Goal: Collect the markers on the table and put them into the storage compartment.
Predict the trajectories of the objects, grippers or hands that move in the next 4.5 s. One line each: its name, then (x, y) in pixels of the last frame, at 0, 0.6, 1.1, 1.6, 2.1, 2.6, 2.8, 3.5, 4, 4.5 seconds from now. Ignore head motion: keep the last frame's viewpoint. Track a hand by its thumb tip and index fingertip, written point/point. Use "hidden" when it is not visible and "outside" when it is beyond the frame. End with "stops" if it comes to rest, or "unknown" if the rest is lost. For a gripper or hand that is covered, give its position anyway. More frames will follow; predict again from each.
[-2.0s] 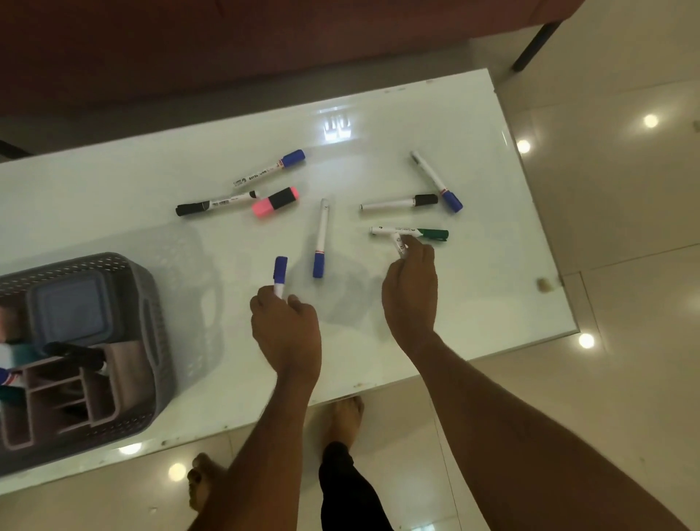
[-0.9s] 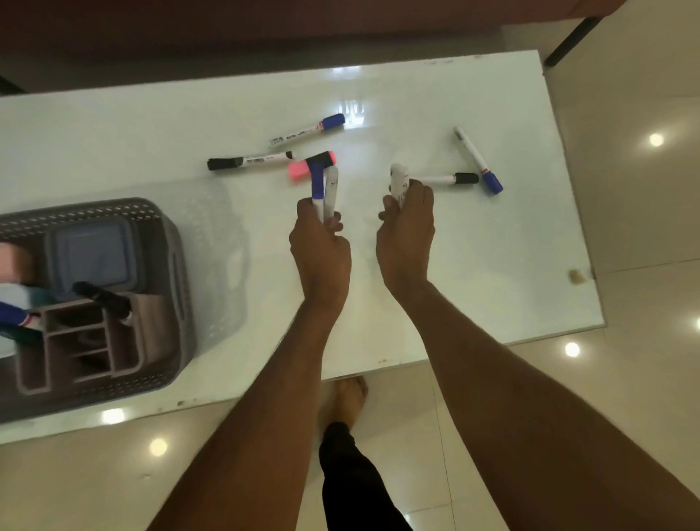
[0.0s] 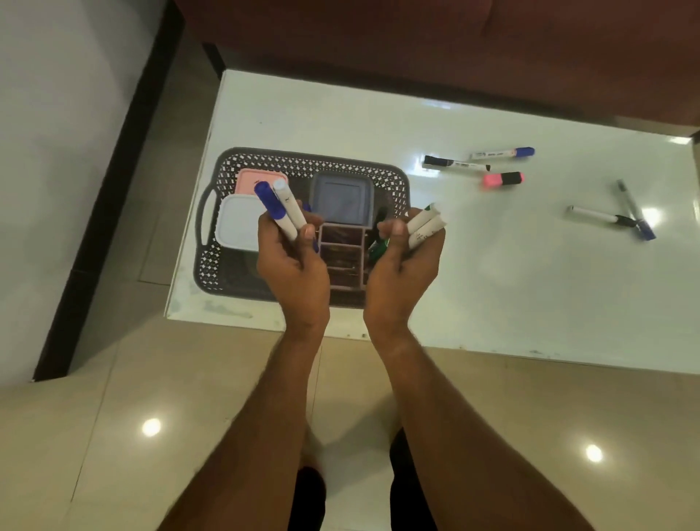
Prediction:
white marker with blue cap: (280, 217) (292, 255) (297, 257) (296, 252) (296, 250) stops
white marker with blue cap: (293, 210) (306, 241) (303, 242) (303, 235) stops
white marker with black cap: (413, 226) (383, 261) (386, 255) (385, 250) stops
white marker with green cap: (409, 240) (379, 249) (382, 242) stops
white marker with black cap and black end: (456, 164) (456, 164) (456, 164) (456, 164) (456, 164) (456, 164) (456, 164) (489, 137) (590, 185) (586, 199)
white marker with blue cap: (502, 154) (502, 154) (502, 154) (502, 154) (502, 154) (502, 154) (502, 154) (528, 137) (649, 170) (632, 194)
white marker with black cap: (603, 216) (603, 216) (603, 216) (603, 216) (603, 216) (603, 216) (603, 216) (603, 216) (603, 216) (602, 200)
left hand: (306, 228)/(297, 211) (313, 253)/(288, 224) (313, 246)/(296, 226) (315, 244)/(294, 222) (350, 207)/(321, 183) (490, 162)/(492, 132) (482, 160)/(488, 137) (485, 146)/(488, 136) (612, 191)/(607, 180) (601, 200)/(595, 204)
right hand: (404, 222)/(409, 218) (372, 249)/(390, 234) (374, 242)/(390, 231) (372, 240)/(390, 224) (429, 213)/(444, 196) (563, 179)/(565, 164) (553, 167)/(547, 146) (554, 161)/(536, 139) (663, 186)/(654, 178) (638, 206)/(639, 203)

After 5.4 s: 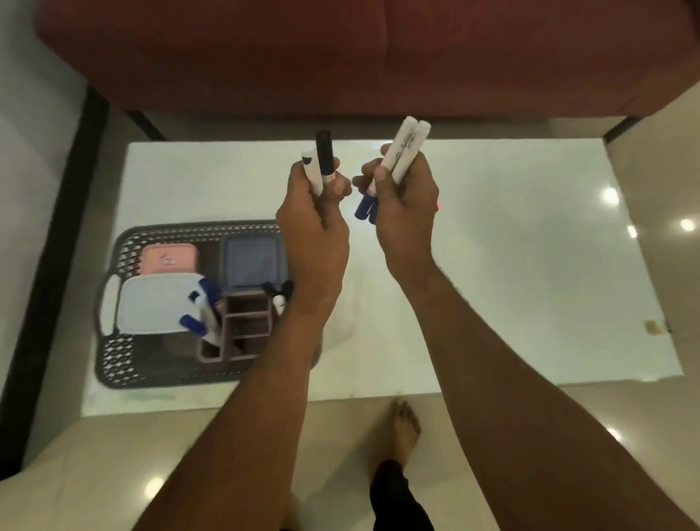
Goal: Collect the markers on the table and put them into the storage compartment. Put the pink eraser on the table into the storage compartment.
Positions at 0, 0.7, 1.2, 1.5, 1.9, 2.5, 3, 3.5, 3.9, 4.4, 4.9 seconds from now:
white marker with black cap and black end: (314, 177) (210, 307) (237, 320) (249, 318) (242, 325) (247, 336) (248, 348) (266, 357) stops
white marker with blue cap: (386, 168) (238, 247) (229, 260) (236, 264) (235, 279) (237, 295) (227, 304) stops
white marker with black cap: (327, 170) (224, 314) (249, 325) (259, 324) (252, 328) (255, 333) hidden hidden hidden hidden hidden
white marker with blue cap: (400, 171) (248, 245) (240, 256) (246, 258) (233, 261) (248, 274) (250, 293) (240, 298) stops
pink and black eraser: (436, 206) (436, 206) (436, 206) (436, 206) (436, 206) (436, 206) (436, 206) (436, 206) (436, 206) (436, 206) (413, 215)
left hand: (333, 171)/(332, 164) (221, 318)/(224, 301) (250, 338)/(247, 316) (255, 338)/(255, 315) (253, 332)/(251, 321) (254, 338)/(255, 322) (260, 337)/(258, 327) (254, 333)/(255, 321) (239, 287)/(235, 274) (392, 221)/(382, 190) (399, 232)/(389, 205)
right hand: (383, 169)/(386, 157) (231, 261)/(228, 244) (225, 275)/(214, 259) (236, 286)/(224, 262) (235, 303)/(221, 280) (239, 302)/(226, 289) (229, 295)/(225, 287) (231, 284)/(226, 266) (296, 215)/(301, 201) (427, 221)/(421, 192) (428, 220)/(417, 217)

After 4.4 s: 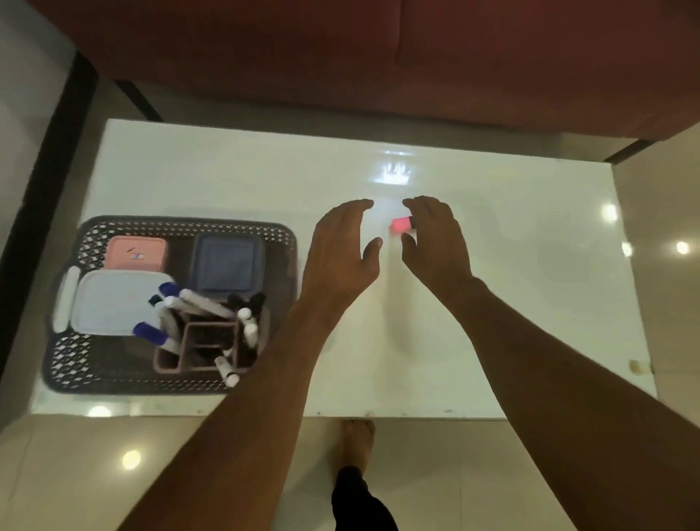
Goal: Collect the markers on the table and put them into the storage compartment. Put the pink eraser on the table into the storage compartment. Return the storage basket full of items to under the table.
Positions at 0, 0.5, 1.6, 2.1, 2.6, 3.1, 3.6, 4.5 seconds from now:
pink and black eraser: (408, 223) (401, 227) (175, 248) (192, 339) (203, 339) (215, 340) stops
left hand: (373, 239)/(366, 204) (384, 245)/(376, 216) (127, 254)/(95, 209) (119, 322)/(91, 284) (133, 340)/(114, 304) (110, 329)/(89, 294) (53, 302)/(39, 279) (54, 299)/(75, 283)
right hand: (413, 238)/(411, 206) (415, 235)/(405, 230) (146, 255)/(166, 236) (167, 346)/(188, 336) (184, 345)/(204, 330) (216, 318)/(226, 309) (272, 309)/(270, 294) (281, 310)/(269, 306)

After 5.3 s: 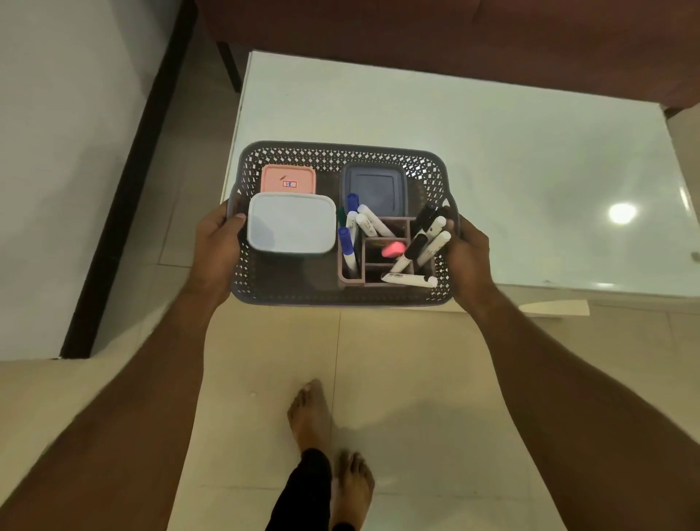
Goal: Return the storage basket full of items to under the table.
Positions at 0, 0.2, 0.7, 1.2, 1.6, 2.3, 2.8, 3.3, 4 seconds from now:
white marker with blue cap: (348, 252) (347, 300) (324, 403) (325, 385) (332, 342) (338, 294) (338, 283) (338, 293) (341, 269)
white marker with black cap: (433, 249) (436, 296) (408, 404) (389, 387) (384, 345) (384, 297) (382, 285) (379, 295) (382, 268)
white marker with green cap: (433, 230) (436, 277) (409, 387) (390, 373) (386, 333) (385, 287) (381, 277) (378, 289) (376, 272)
white marker with black cap and black end: (410, 280) (411, 331) (383, 440) (370, 413) (368, 364) (371, 313) (370, 301) (358, 311) hidden
white marker with blue cap: (366, 226) (366, 275) (343, 383) (339, 370) (344, 329) (349, 284) (347, 274) (347, 285) (348, 270)
white marker with black cap: (409, 254) (411, 306) (382, 418) (369, 397) (367, 354) (369, 306) (367, 296) hidden hidden
white marker with blue cap: (376, 221) (377, 272) (351, 384) (346, 370) (349, 329) (354, 284) (352, 275) (352, 286) (353, 270)
pink and black eraser: (394, 251) (394, 299) (369, 408) (359, 390) (360, 346) (363, 300) (362, 289) (360, 299) hidden
gray perforated storage basket: (343, 223) (342, 269) (324, 372) (323, 363) (329, 326) (336, 288) (335, 282) (336, 290) (339, 267)
left hand: (242, 217)/(258, 203) (237, 268)/(255, 253) (223, 371)/(239, 352) (249, 361)/(261, 350) (268, 321)/(278, 313) (282, 280)/(291, 278) (284, 269)/(291, 269) (327, 316)/(316, 296) (332, 290)/(317, 270)
right hand: (443, 224)/(429, 227) (445, 268)/(430, 270) (419, 382)/(406, 375) (397, 370)/(389, 363) (391, 332)/(383, 329) (392, 288)/(383, 288) (390, 274)/(383, 280) (349, 317)/(366, 304) (356, 289)/(362, 270)

